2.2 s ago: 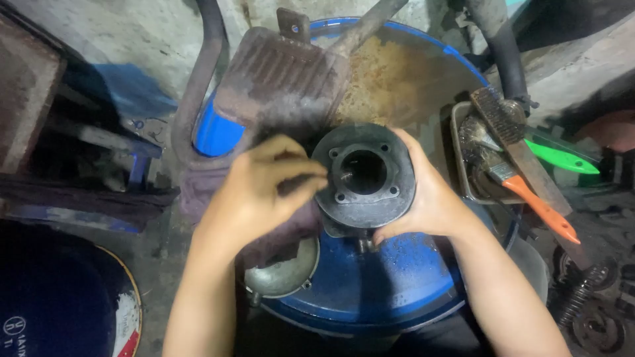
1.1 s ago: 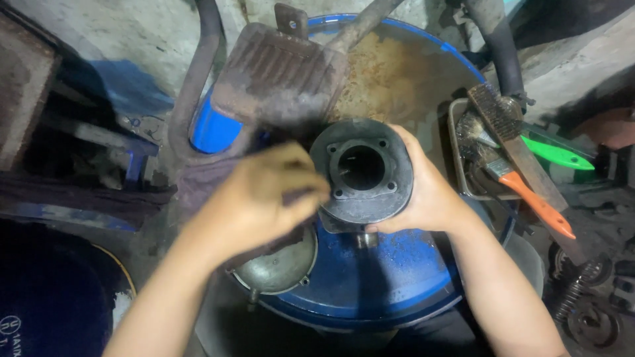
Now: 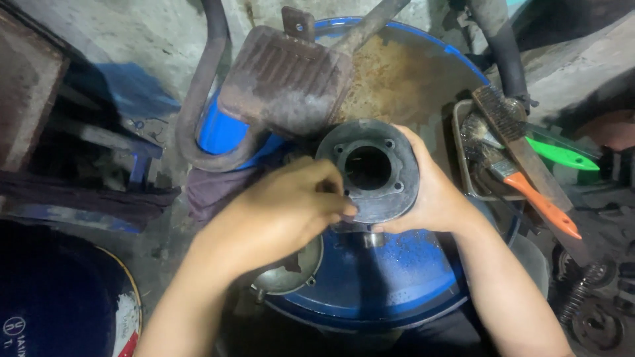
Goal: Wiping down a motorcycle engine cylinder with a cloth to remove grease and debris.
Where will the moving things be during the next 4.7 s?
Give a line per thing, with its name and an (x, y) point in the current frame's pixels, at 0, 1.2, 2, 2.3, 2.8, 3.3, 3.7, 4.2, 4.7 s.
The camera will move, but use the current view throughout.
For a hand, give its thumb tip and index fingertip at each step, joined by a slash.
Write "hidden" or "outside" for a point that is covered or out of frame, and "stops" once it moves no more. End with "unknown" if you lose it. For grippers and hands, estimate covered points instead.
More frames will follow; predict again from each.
purple cloth rag: (216, 193) (235, 197) (239, 206) (230, 199) (218, 187) (300, 214) (304, 202) (254, 181) (233, 183)
left hand: (335, 221)/(342, 218) (350, 235)/(337, 227) (368, 233)/(360, 230) (334, 225)/(332, 218) (328, 190)/(330, 187) (334, 161)/(336, 151) (375, 122)/(383, 122) (397, 219)/(399, 209) (372, 196)/(381, 196)
right hand: (377, 232)/(389, 126) (378, 232)/(389, 125) (381, 234)/(391, 126) (388, 241)/(391, 123) (381, 236)/(391, 124) (379, 234)/(391, 125) (379, 232)/(393, 124) (383, 235)/(394, 121) (377, 233)/(392, 125)

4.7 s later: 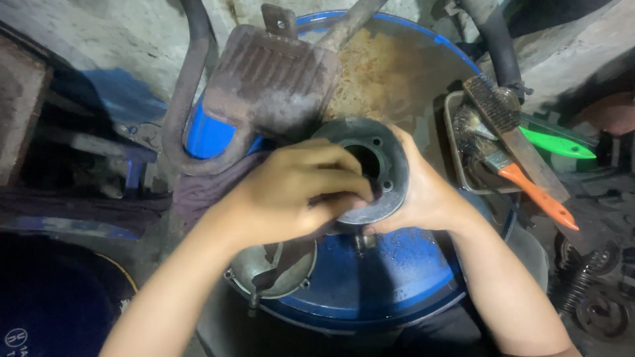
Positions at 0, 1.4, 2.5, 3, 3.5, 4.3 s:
purple cloth rag: (213, 193) (281, 213) (292, 195) (274, 189) (230, 174) (231, 173)
left hand: (358, 200)/(366, 199) (292, 173)/(307, 165) (377, 123)/(379, 129) (382, 123)/(383, 123) (383, 145)/(393, 147) (366, 210)/(380, 229)

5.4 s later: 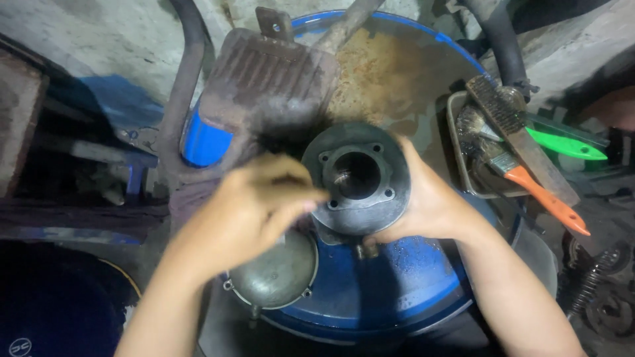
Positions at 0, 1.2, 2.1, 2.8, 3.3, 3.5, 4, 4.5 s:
purple cloth rag: (203, 198) (235, 213) (221, 213) (269, 206) (201, 206) (199, 210) (216, 213) (236, 214)
left hand: (318, 202)/(324, 206) (363, 228)/(365, 230) (367, 225)/(352, 233) (341, 132)/(345, 128) (322, 210)/(324, 203) (316, 216)/(319, 203) (339, 235)/(344, 231) (391, 189)/(398, 190)

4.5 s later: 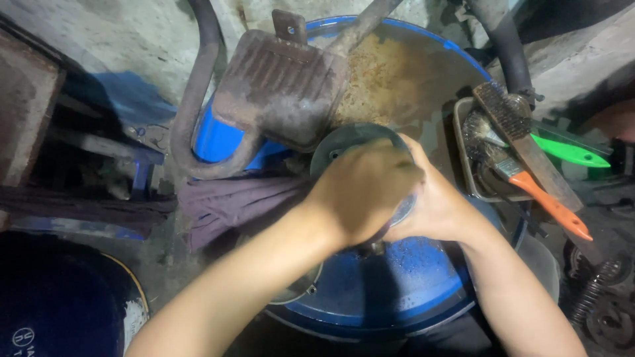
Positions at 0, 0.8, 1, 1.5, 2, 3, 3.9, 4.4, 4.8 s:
purple cloth rag: (248, 206) (288, 237) (280, 213) (292, 199) (216, 192) (237, 197) (233, 198) (223, 197) (213, 200)
left hand: (400, 187)/(407, 188) (331, 217)/(333, 216) (318, 154)/(326, 149) (385, 127)/(388, 141) (353, 152)/(372, 135) (337, 227)/(358, 222) (352, 233)/(373, 223) (343, 239)/(352, 221) (325, 199)/(329, 176)
right hand: (380, 237)/(388, 135) (379, 242)/(387, 130) (378, 243)/(384, 130) (377, 240)/(386, 129) (381, 243)/(387, 130) (433, 235)/(391, 124) (385, 245)/(387, 127) stops

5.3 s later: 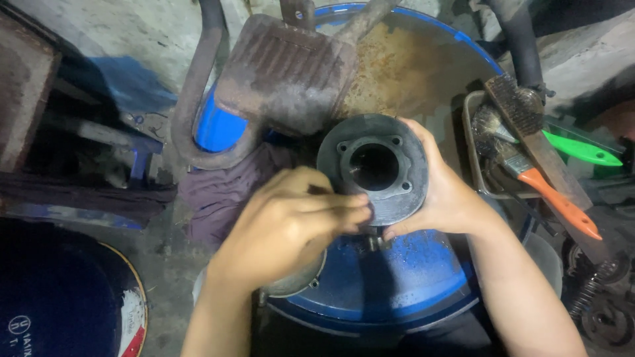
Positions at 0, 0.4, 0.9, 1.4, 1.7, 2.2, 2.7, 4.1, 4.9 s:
purple cloth rag: (230, 188) (241, 190) (239, 189) (243, 191) (250, 193) (227, 189) (220, 191) (290, 196) (293, 192)
left hand: (351, 227)/(367, 211) (360, 226)/(383, 215) (353, 229)/(374, 219) (351, 234)/(378, 211) (378, 229)/(393, 218) (343, 214)/(339, 207) (339, 206)/(336, 197) (342, 128)/(350, 130) (367, 125)/(378, 119)

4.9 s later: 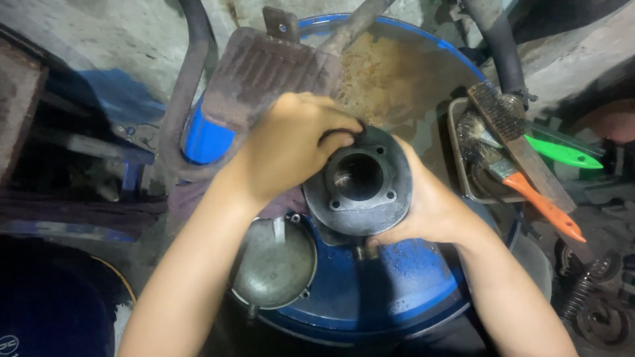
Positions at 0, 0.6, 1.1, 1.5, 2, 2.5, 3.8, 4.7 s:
purple cloth rag: (278, 203) (279, 204) (278, 205) (208, 192) (243, 211) (238, 209) (196, 212) (223, 213)
left hand: (349, 136)/(360, 129) (342, 139)/(355, 129) (341, 142)/(359, 142) (333, 204)/(331, 213) (397, 207)/(397, 218) (382, 197)/(378, 217) (319, 224)/(325, 218) (366, 238)/(365, 230)

